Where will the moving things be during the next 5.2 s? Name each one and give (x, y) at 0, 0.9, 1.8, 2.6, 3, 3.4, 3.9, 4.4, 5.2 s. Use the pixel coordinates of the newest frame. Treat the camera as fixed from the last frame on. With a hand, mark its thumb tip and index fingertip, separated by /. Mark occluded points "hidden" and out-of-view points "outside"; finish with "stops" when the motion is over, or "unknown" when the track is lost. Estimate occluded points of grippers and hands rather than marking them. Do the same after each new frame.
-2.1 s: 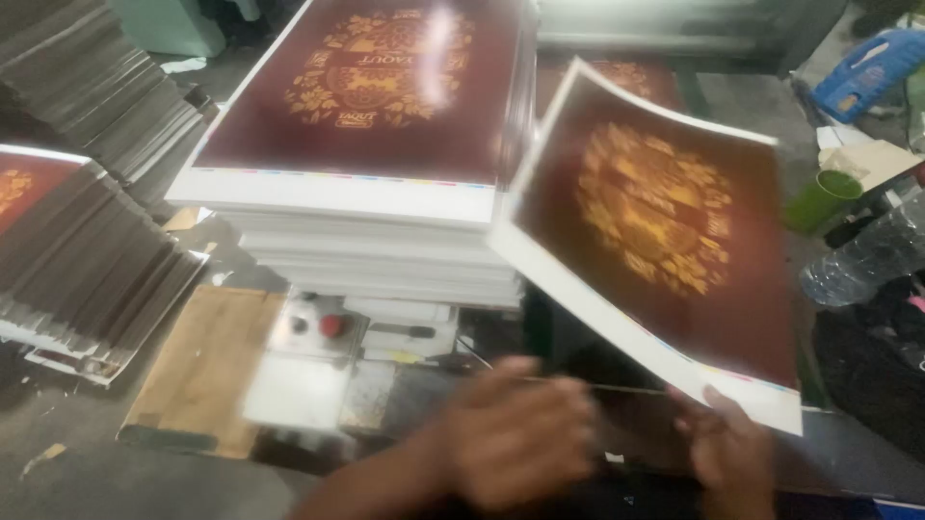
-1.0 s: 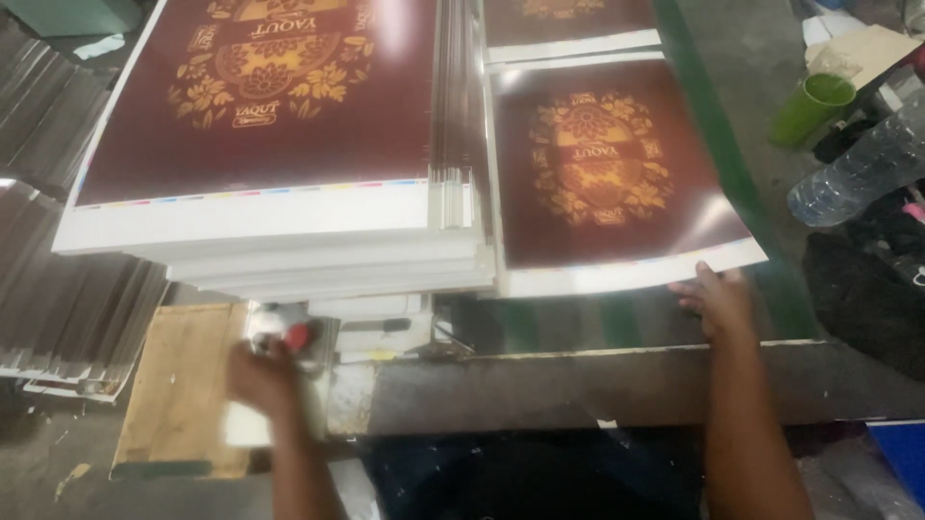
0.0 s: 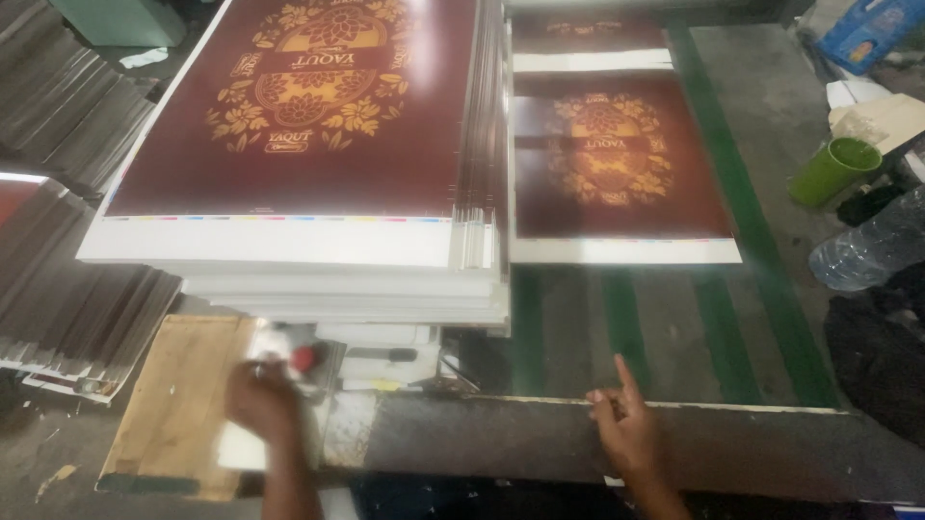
maroon and gold printed sheet: (306, 72) (306, 72) (500, 116) (622, 238) (610, 194) (619, 118) stops
maroon and gold printed sheet: hidden hidden (269, 124) (269, 124) (355, 114) (366, 108) (517, 117) (614, 221) (632, 261)
small black control knob: (266, 365) hidden (295, 375) stops
left hand: (273, 363)/(267, 370) (398, 322)/(324, 246) (580, 397)/(570, 347) (367, 312)/(356, 281) (329, 278)/(335, 257) (376, 251)/(366, 238) (588, 377)/(576, 314) (391, 328)/(349, 243) (377, 316)/(362, 260)
right hand: (596, 393)/(622, 359) (593, 401)/(609, 364) (661, 315)/(652, 288) (731, 380)/(730, 368) (696, 298)/(692, 295) (646, 315)/(648, 300) (638, 310)/(618, 301) (748, 401)/(751, 369) (738, 427)/(748, 409)

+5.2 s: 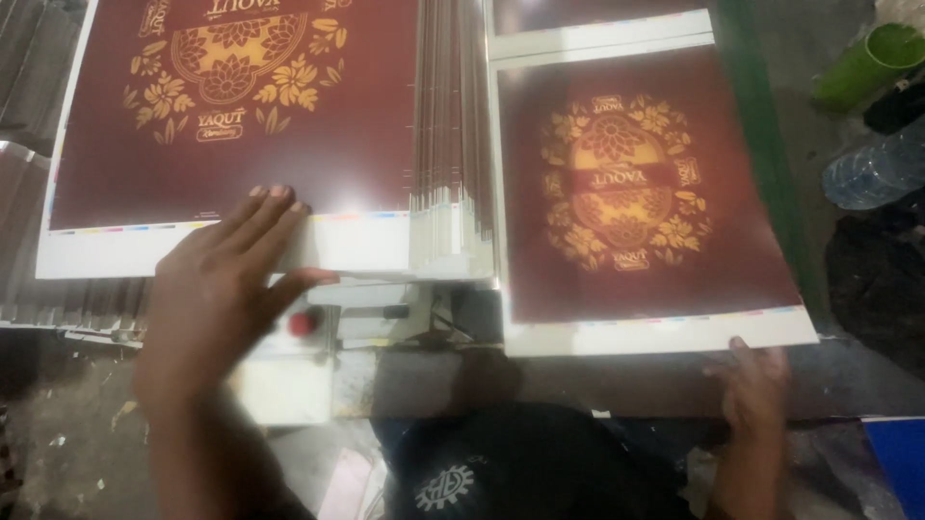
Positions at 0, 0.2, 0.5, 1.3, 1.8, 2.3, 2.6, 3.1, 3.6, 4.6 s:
maroon and gold printed sheet: (627, 188) (624, 177) (628, 159) (628, 159) hidden hidden hidden hidden hidden hidden
maroon and gold printed sheet: (243, 29) (243, 29) (233, 41) (395, 94) (711, 179) (642, 188) (615, 198) (613, 197) (600, 151) (621, 49)
maroon and gold printed sheet: hidden hidden (212, 128) (212, 128) (212, 128) (212, 128) (212, 128) (212, 128) (212, 128) (232, 28)
small black control knob: (257, 343) (257, 343) (257, 343) (257, 343) (257, 343) (245, 321) (242, 328) (254, 330) stops
left hand: (328, 280)/(302, 217) (317, 286)/(299, 226) (242, 237)/(239, 214) (519, 393)/(490, 330) (250, 201)/(246, 202) (267, 315)/(246, 322) (254, 322)/(245, 326) (212, 337)/(173, 345) (335, 297)/(254, 231) (235, 248)/(241, 218)
right hand: (734, 340)/(748, 320) (724, 312)/(735, 295) (730, 316)/(756, 306) (639, 273)/(629, 236) (786, 376)/(801, 353) (757, 370)/(768, 342) (741, 364)/(757, 327) (745, 352)/(749, 329) (708, 279)/(705, 271) (637, 293)/(630, 271)

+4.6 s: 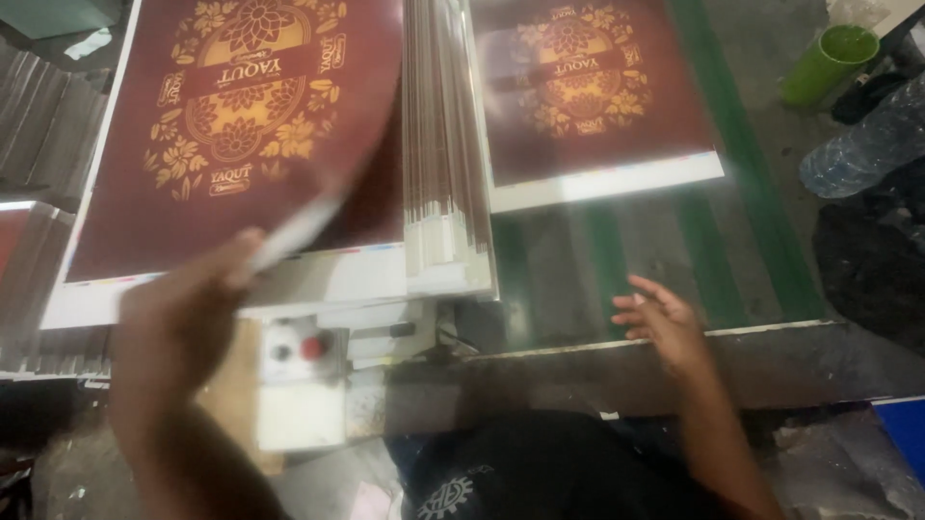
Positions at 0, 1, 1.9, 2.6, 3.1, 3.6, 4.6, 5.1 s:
maroon and gold printed sheet: (249, 84) (559, 134) (597, 158) (607, 97) (607, 97) (607, 97) hidden hidden
maroon and gold printed sheet: (369, 209) (369, 209) (241, 97) (360, 106) (529, 128) (621, 205) (520, 75) (520, 75)
maroon and gold printed sheet: hidden hidden (380, 212) (380, 212) (380, 212) (252, 99) (244, 105) (300, 103)
left hand: (254, 271)/(259, 245) (392, 319)/(345, 247) (297, 281)/(290, 244) (552, 311)/(527, 261) (370, 351)/(325, 282) (326, 302)/(302, 247) (272, 275)/(276, 263) (453, 268)/(431, 241)
right hand: (638, 298)/(631, 278) (712, 313)/(714, 291) (705, 274)/(706, 261) (602, 307)/(569, 285) (695, 305)/(693, 293) (778, 369)/(782, 346) (734, 300)/(740, 287) (622, 281)/(631, 239)

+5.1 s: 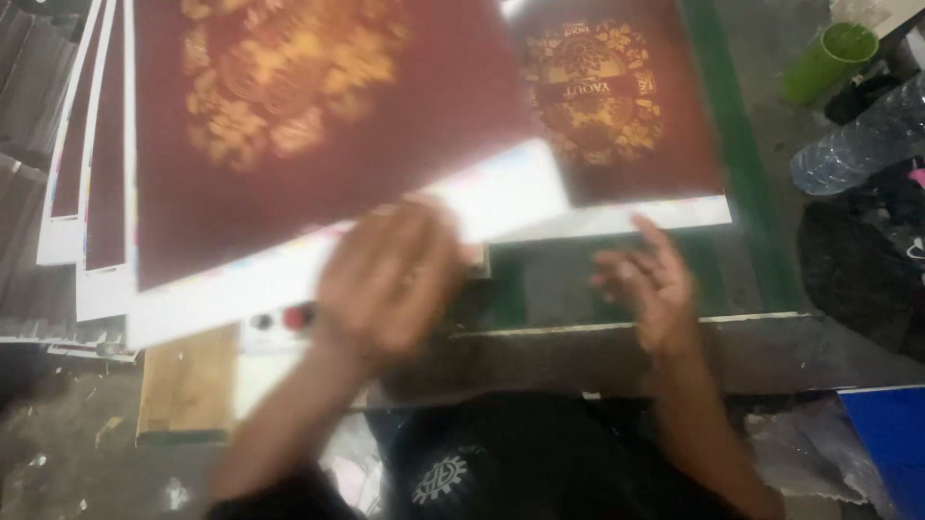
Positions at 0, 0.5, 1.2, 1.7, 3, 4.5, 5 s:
maroon and gold printed sheet: (306, 51) (415, 64) (649, 185) (624, 205) hidden hidden hidden
maroon and gold printed sheet: (107, 159) (107, 159) (264, 60) (253, 63) (403, 100) (606, 195) (592, 148)
left hand: (464, 245)/(442, 214) (515, 378)/(510, 306) (294, 245)/(307, 220) (305, 237)/(312, 221) (539, 364)/(524, 294) (230, 320)/(198, 330) (346, 266)/(265, 190)
right hand: (623, 267)/(634, 224) (630, 267)/(624, 238) (766, 364)/(768, 349) (740, 360)/(740, 338) (626, 284)/(612, 283) (743, 350)/(742, 338) (694, 271)/(696, 261)

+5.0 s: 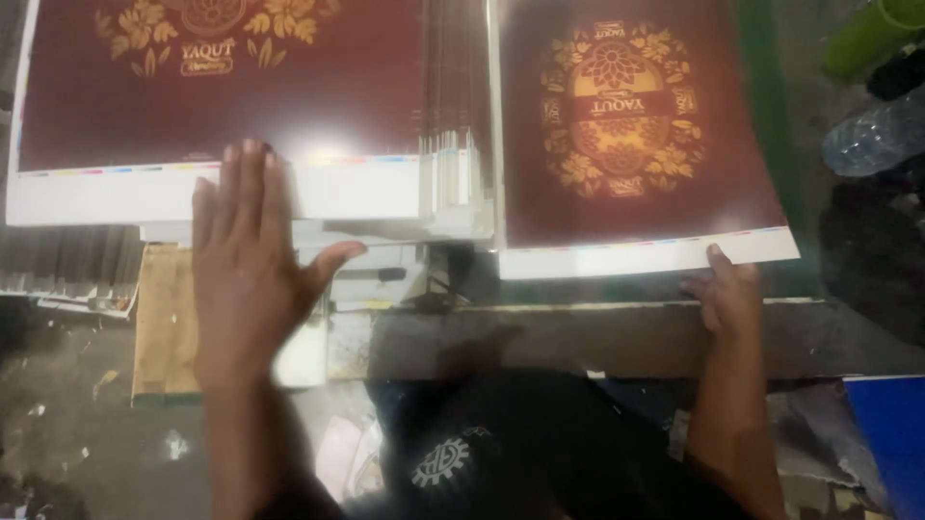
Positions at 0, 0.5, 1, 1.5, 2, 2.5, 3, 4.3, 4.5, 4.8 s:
maroon and gold printed sheet: (624, 116) (631, 44) (631, 44) (631, 44) (631, 44) hidden hidden hidden hidden hidden
maroon and gold printed sheet: (224, 36) outside outside (584, 37) (652, 156) (630, 107) outside stops
maroon and gold printed sheet: hidden outside outside outside outside outside outside (665, 145) (640, 169) (634, 144)
maroon and gold printed sheet: hidden hidden hidden hidden hidden (376, 130) (376, 130) (376, 130) (216, 1) (200, 4)
left hand: (351, 241)/(263, 156) (264, 216)/(249, 169) (550, 230)/(522, 188) (461, 303)/(440, 255) (367, 227)/(322, 163) (306, 170)/(290, 151) (503, 222)/(479, 192) (345, 220)/(307, 157) (308, 189)/(287, 159) (295, 170)/(288, 157)
right hand: (715, 250)/(717, 239) (710, 263)/(708, 248) (602, 238)/(591, 204) (728, 259)/(736, 222) (767, 323)/(775, 307) (736, 251)/(745, 234) (637, 246)/(636, 219) (782, 329)/(786, 308) (775, 329)/(774, 317) (765, 289)/(762, 280)

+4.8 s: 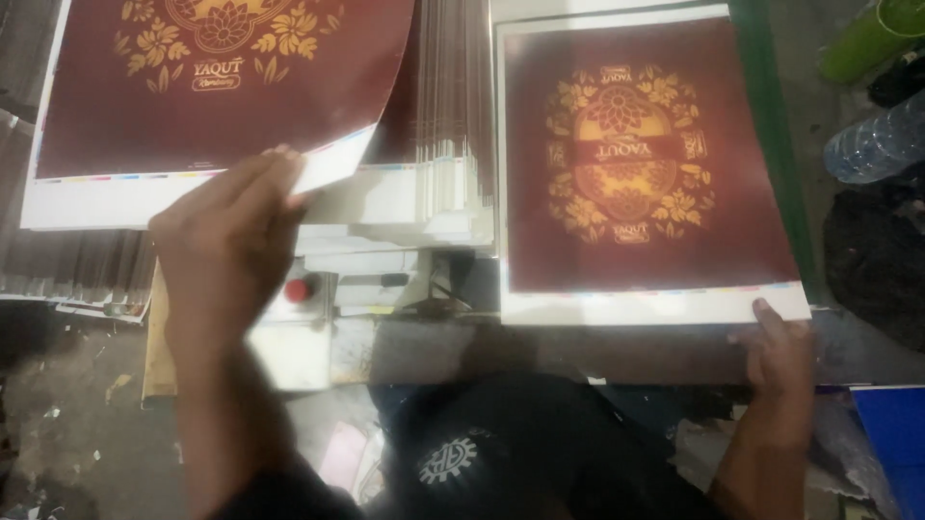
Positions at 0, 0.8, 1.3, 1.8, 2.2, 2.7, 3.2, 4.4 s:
maroon and gold printed sheet: (630, 159) (625, 70) (625, 70) (625, 70) (625, 70) hidden hidden hidden
maroon and gold printed sheet: (224, 26) (306, 21) (524, 25) (655, 140) (649, 174) (624, 127) (629, 71) hidden
maroon and gold printed sheet: (396, 133) (396, 133) (396, 133) (396, 133) (231, 13) (241, 5) (306, 21) (648, 153)
left hand: (304, 180)/(298, 168) (447, 204)/(434, 189) (560, 378)/(548, 313) (355, 249)/(318, 172) (293, 192)/(287, 160) (321, 170)/(322, 166) (482, 230)/(452, 213) (345, 238)/(318, 155)
right hand: (761, 302)/(759, 293) (654, 255)/(648, 225) (690, 254)/(675, 256) (762, 318)/(767, 303) (765, 334)/(769, 318) (729, 266)/(729, 255) (653, 258)/(653, 229) (774, 338)/(782, 317)

